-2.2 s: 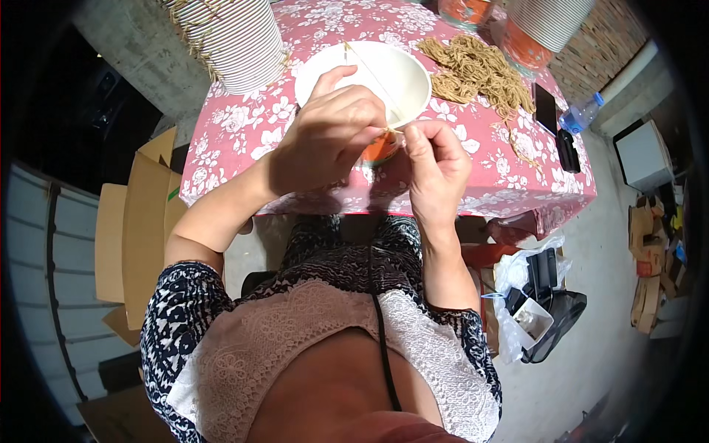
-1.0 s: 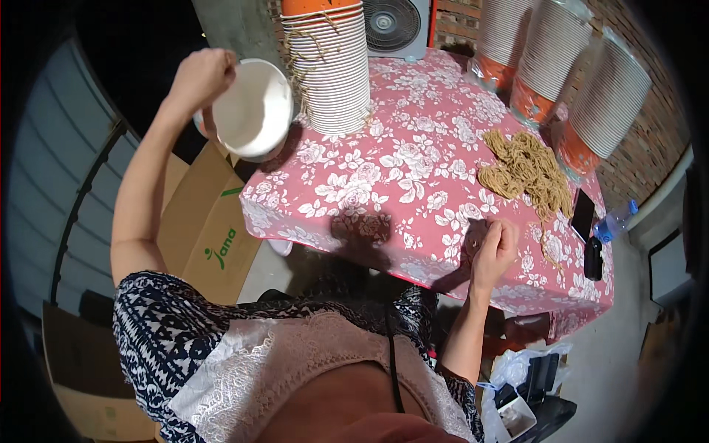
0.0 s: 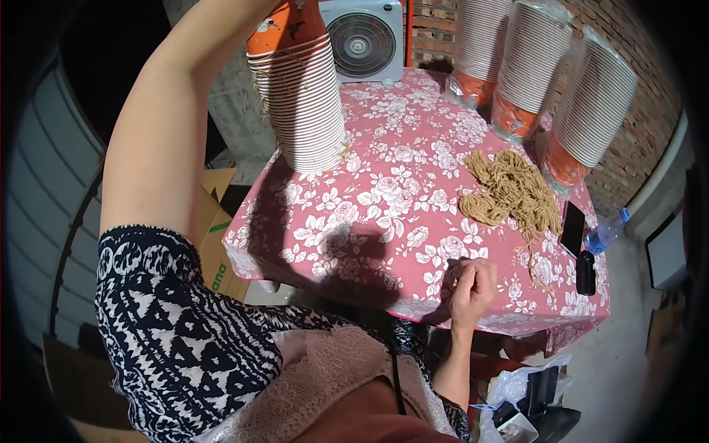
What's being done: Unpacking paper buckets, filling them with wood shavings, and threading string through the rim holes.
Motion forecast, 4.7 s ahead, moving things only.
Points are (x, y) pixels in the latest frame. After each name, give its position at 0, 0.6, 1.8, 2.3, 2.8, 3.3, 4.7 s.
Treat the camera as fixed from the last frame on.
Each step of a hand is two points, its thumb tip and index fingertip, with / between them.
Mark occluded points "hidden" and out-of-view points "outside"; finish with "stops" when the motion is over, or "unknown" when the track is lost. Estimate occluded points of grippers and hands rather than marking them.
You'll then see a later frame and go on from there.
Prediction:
orange paper bucket with twine handle: (290, 13) (285, 23) (343, 28) stops
left hand: outside outside (389, 134)/(389, 110) (407, 190)/(409, 178) (302, 213)/(304, 212) (320, 249)/(327, 249) (331, 337)/(324, 334)
right hand: (472, 266)/(466, 265) (473, 265)/(466, 265) (467, 264)/(463, 267) (467, 264)/(463, 266) (488, 282)/(479, 284) (466, 341)/(468, 345) (455, 284)/(450, 285)

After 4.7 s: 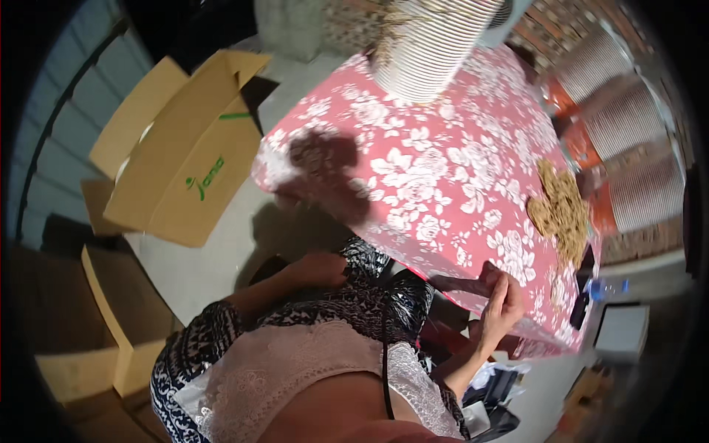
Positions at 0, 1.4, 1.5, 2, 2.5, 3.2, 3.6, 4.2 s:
stack of paper buckets with twine handles: (432, 42) (405, 22) (417, 35) (506, 62) (503, 51) (503, 51) (493, 43) (511, 56)
left hand: (342, 281)/(333, 274) (361, 20)/(377, 29) (363, 21)/(383, 33) (426, 94)/(422, 87) (399, 109)/(382, 74) (444, 103)/(469, 78) (452, 100)/(436, 45) (478, 93)/(454, 50)
right hand: (504, 278)/(497, 275) (523, 267)/(518, 266) (522, 267)/(517, 266) (521, 267)/(515, 267) (522, 263)/(518, 265) (521, 264)/(519, 266) (503, 260)/(520, 248) (490, 267)/(509, 245)

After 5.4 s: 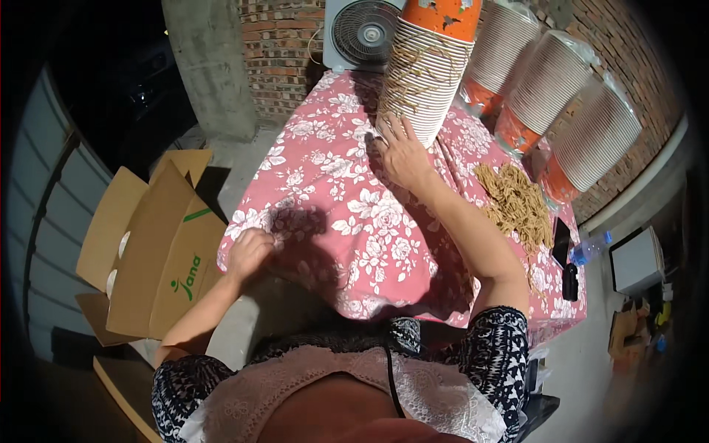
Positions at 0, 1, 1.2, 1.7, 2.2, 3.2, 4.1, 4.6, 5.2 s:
stack of paper buckets with twine handles: (427, 75) (435, 69) (442, 63) (462, 64) (456, 69) (488, 86) stops
plastic-wrapped stack of paper buckets: (590, 142) (590, 142) (590, 142) (590, 142) (590, 142) (590, 142) (588, 149) (598, 168) (530, 183)
pink floral tablecloth: (382, 205) (375, 199) (377, 196) (382, 192) (384, 191) (415, 193) (442, 198) (438, 277) (438, 277)
left hand: (275, 255)/(276, 247) (238, 259)/(223, 266) (238, 266)/(223, 273) (236, 268)/(228, 279) (237, 265)/(227, 276) (221, 255)/(219, 258) (257, 234)/(256, 226) (334, 189)/(334, 191) (520, 189)/(510, 189)
right hand: (387, 155)/(384, 139) (395, 127)/(389, 111) (408, 124)/(400, 105) (439, 111)/(441, 100) (436, 125)/(434, 112) (485, 115)/(486, 105) (613, 106)/(628, 104) (596, 171)/(609, 193) (514, 244)/(520, 251)

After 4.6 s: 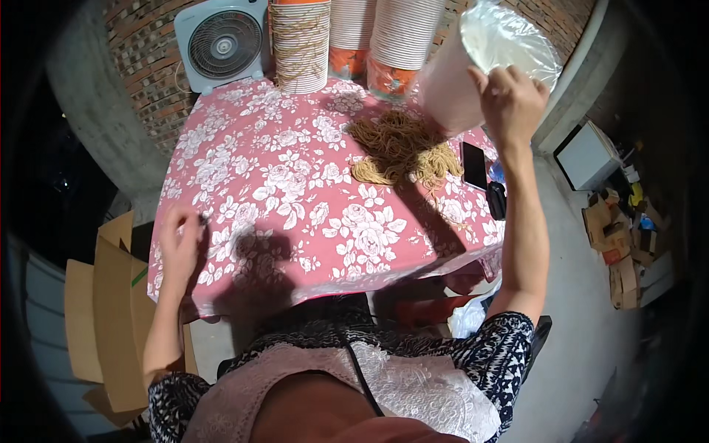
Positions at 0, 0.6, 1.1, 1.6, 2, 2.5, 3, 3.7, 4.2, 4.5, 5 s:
plastic-wrapped stack of paper buckets: (482, 72) (401, 119) (414, 156) (405, 149) (358, 156) (275, 180) (247, 160) (260, 175) (268, 186) (263, 193) (239, 181)
left hand: (195, 218)/(196, 219) (360, 134)/(363, 137) (331, 185)/(345, 174) (332, 214)/(345, 206) (273, 219)/(302, 203) (264, 242)/(263, 207) (252, 228)/(238, 202) (237, 271)/(249, 269) (288, 301)/(286, 289) (290, 300)/(292, 292) (297, 288)/(294, 288)
right hand: (463, 73)/(494, 90) (389, 194)/(399, 198) (387, 226)/(450, 188) (402, 230)/(421, 183) (387, 234)/(357, 200) (344, 239)/(308, 221) (318, 225)/(318, 185) (323, 333)/(309, 336) (314, 345)/(312, 339) (296, 319)/(309, 280) (306, 323)/(307, 320)

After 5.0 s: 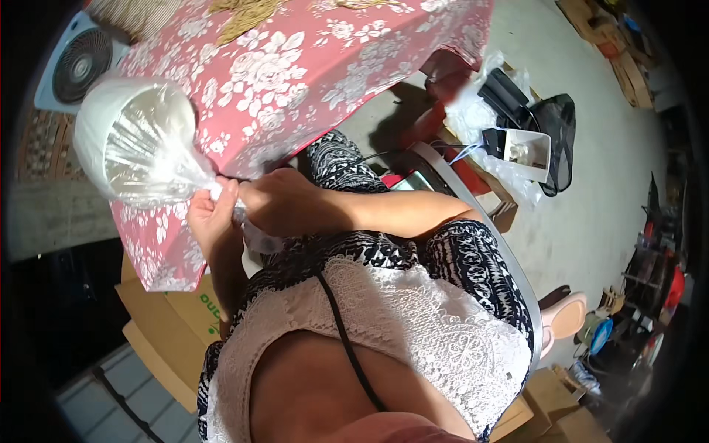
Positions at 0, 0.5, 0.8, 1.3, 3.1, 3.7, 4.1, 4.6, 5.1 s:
plastic-wrapped stack of paper buckets: (138, 138) (136, 143) (131, 138) (124, 156) (168, 62) (171, 63) (168, 63) (159, 75) (153, 76)
open cardboard box with green logo: (172, 332) (172, 332) (172, 332) (172, 332) (215, 334) (194, 346) (197, 340) (194, 344) (195, 336)
left hand: (229, 182)/(226, 185) (209, 185)/(211, 197) (162, 194)/(163, 205) (208, 195)/(204, 201) (204, 384)/(200, 399) (230, 360)/(227, 359) (248, 338)/(250, 339) (249, 339)/(248, 338) (255, 336)/(258, 337)
right hand: (257, 213)/(261, 208) (262, 210)/(267, 211) (285, 200)/(289, 196) (242, 166)/(245, 161) (280, 22)/(275, 16) (297, 26)/(287, 17) (278, 33)/(272, 21) (268, 32)/(265, 28) (268, 35)/(264, 29)

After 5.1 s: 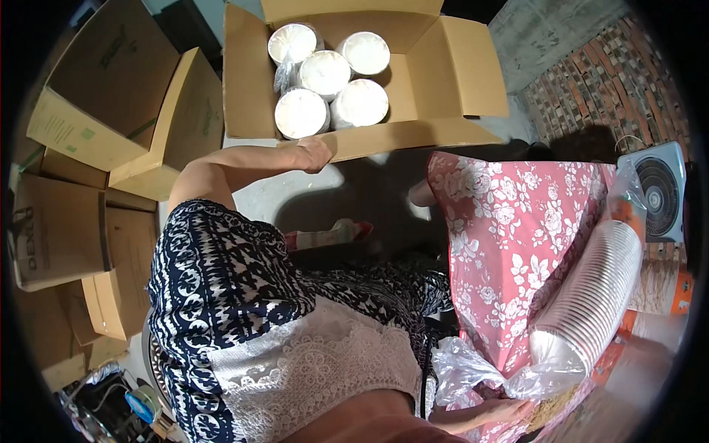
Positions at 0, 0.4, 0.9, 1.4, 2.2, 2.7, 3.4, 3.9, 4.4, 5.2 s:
plastic-wrapped stack of paper buckets: (593, 293) (587, 295) (588, 294) (589, 317) (587, 339) (597, 315) (585, 299) (576, 311) (569, 333) (566, 377)
open cardboard box with green logo: (360, 83) (367, 69) (358, 55) (376, 74) stops
left hand: (314, 159)/(311, 158) (310, 129)/(310, 126) (313, 122)/(314, 116) (503, 270)/(498, 272) (519, 346)/(514, 361) (547, 304)/(530, 321) (455, 379)/(455, 380) (477, 352)/(472, 354) (431, 400)/(469, 389) (484, 438)/(490, 434)
right hand: (531, 395)/(537, 389) (523, 403)/(526, 399) (519, 401)/(523, 396) (519, 396)/(528, 385) (516, 404)/(526, 390) (468, 381)/(459, 384) (495, 374)/(482, 362) (502, 413)/(494, 407) outside/(520, 436) outside

